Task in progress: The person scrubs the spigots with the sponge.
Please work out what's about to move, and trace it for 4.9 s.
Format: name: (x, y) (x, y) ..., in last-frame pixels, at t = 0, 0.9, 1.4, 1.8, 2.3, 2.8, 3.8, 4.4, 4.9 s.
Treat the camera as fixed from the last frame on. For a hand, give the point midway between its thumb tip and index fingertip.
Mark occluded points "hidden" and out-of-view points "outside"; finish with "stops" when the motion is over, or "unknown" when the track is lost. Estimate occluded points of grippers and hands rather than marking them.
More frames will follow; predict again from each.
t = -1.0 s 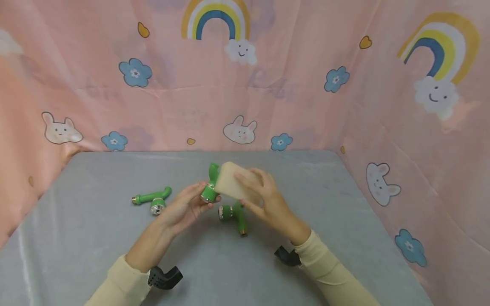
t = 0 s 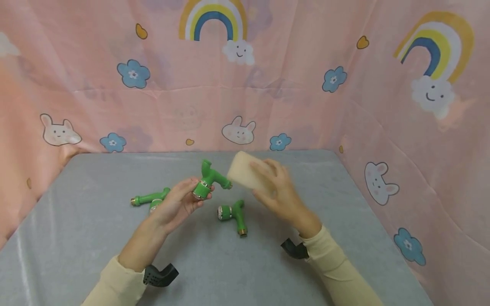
beige sponge: (250, 173) (243, 176) (236, 186) (248, 177) (234, 190) (247, 190) (245, 195) (237, 183) (247, 176)
left hand: (212, 180) (215, 185) (218, 188) (213, 185) (219, 191) (217, 191) (218, 189) (215, 183) (209, 183)
right hand: (258, 177) (254, 181) (245, 192) (255, 183) (242, 192) (254, 189) (253, 191) (245, 186) (255, 181)

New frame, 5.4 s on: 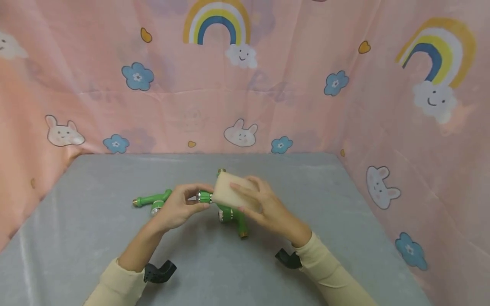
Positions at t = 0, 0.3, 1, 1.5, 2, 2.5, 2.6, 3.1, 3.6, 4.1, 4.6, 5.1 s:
beige sponge: (234, 191) (237, 193) (246, 189) (247, 189) (249, 189) (251, 186) (251, 186) (254, 186) (253, 187) (254, 189) (252, 189) (245, 181)
green spigot: (211, 196) (211, 192) (195, 195) (194, 198) (193, 203) stops
green spigot: (235, 217) (235, 217) (235, 217) (235, 217) (235, 217) (235, 217) (235, 217) (235, 217) (235, 217) (235, 217) (231, 206) (228, 201)
left hand: (221, 198) (216, 196) (203, 194) (201, 200) (199, 203) (199, 194) (200, 192) (220, 194) (237, 213) (232, 211) (231, 199) (227, 191)
right hand: (242, 197) (245, 197) (254, 193) (255, 193) (255, 192) (259, 190) (259, 189) (260, 189) (260, 190) (260, 190) (259, 192) (253, 186)

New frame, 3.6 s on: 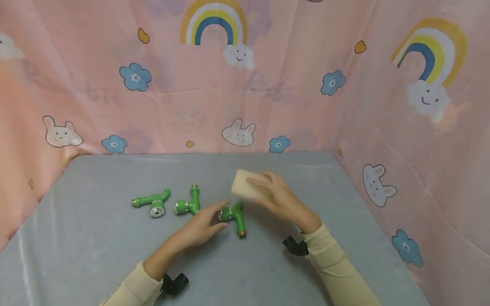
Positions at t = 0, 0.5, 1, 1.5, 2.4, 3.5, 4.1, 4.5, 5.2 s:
beige sponge: (251, 186) (252, 188) (250, 188) (243, 180) (243, 181) (255, 177) (237, 184) (246, 183) (236, 188)
green spigot: (234, 216) (234, 216) (229, 205) (226, 200) (216, 192) (215, 184) (213, 185) stops
left hand: (236, 212) (230, 210) (229, 198) (226, 190) (216, 183) (217, 189) (220, 191) stops
right hand: (258, 189) (258, 189) (256, 191) (251, 185) (254, 185) (262, 182) (247, 188) (254, 186) (245, 192)

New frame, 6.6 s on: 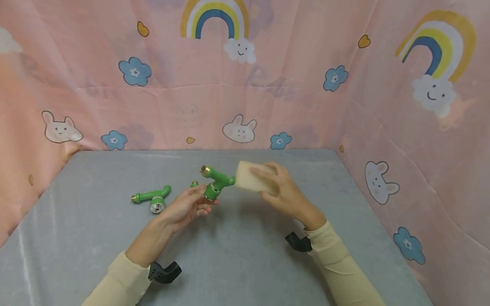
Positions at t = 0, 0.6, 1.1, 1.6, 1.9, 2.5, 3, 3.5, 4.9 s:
beige sponge: (256, 178) (241, 183) (249, 180) (243, 178) (242, 178) (241, 177) (232, 191) (240, 181) (251, 175)
green spigot: (217, 182) (217, 186) (217, 179) (219, 186) (218, 185) (212, 190) (205, 190) (209, 186) (201, 171)
left hand: (220, 188) (224, 193) (218, 185) (222, 191) (219, 190) (211, 189) (211, 191) (212, 191) (201, 175)
right hand: (264, 180) (250, 186) (259, 183) (252, 182) (250, 182) (251, 183) (242, 195) (249, 186) (258, 178)

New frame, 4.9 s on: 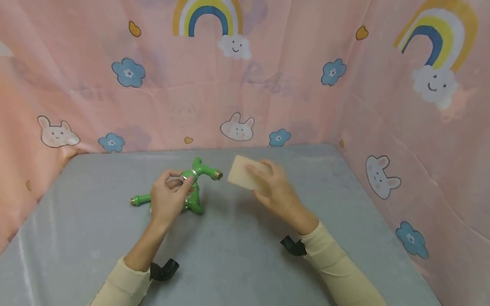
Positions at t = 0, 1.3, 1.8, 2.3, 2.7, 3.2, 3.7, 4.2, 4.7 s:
beige sponge: (249, 174) (235, 178) (242, 176) (232, 182) (246, 171) (245, 174) (236, 187) (240, 187) (251, 178)
green spigot: (198, 172) (211, 180) (205, 170) (202, 170) (202, 168) (204, 171) (214, 189) (218, 198) (221, 198)
left hand: (199, 176) (209, 179) (203, 175) (201, 175) (200, 174) (203, 176) (217, 185) (223, 195) (222, 191)
right hand: (256, 177) (243, 183) (249, 181) (242, 188) (253, 178) (254, 180) (247, 190) (251, 189) (260, 182)

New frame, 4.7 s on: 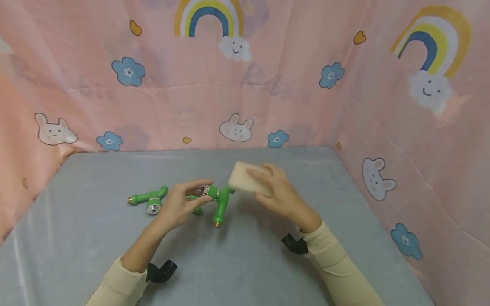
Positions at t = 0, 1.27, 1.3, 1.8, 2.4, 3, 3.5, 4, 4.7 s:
beige sponge: (250, 178) (243, 184) (242, 183) (224, 196) (248, 183) (251, 179) stops
green spigot: (219, 198) (207, 188) (207, 188) (201, 189) (204, 189) (215, 193) (222, 201) stops
left hand: (220, 191) (207, 189) (207, 189) (207, 191) (206, 189) (215, 196) (219, 202) (217, 198) (218, 195)
right hand: (258, 182) (251, 188) (249, 188) (234, 201) (255, 188) (261, 183) stops

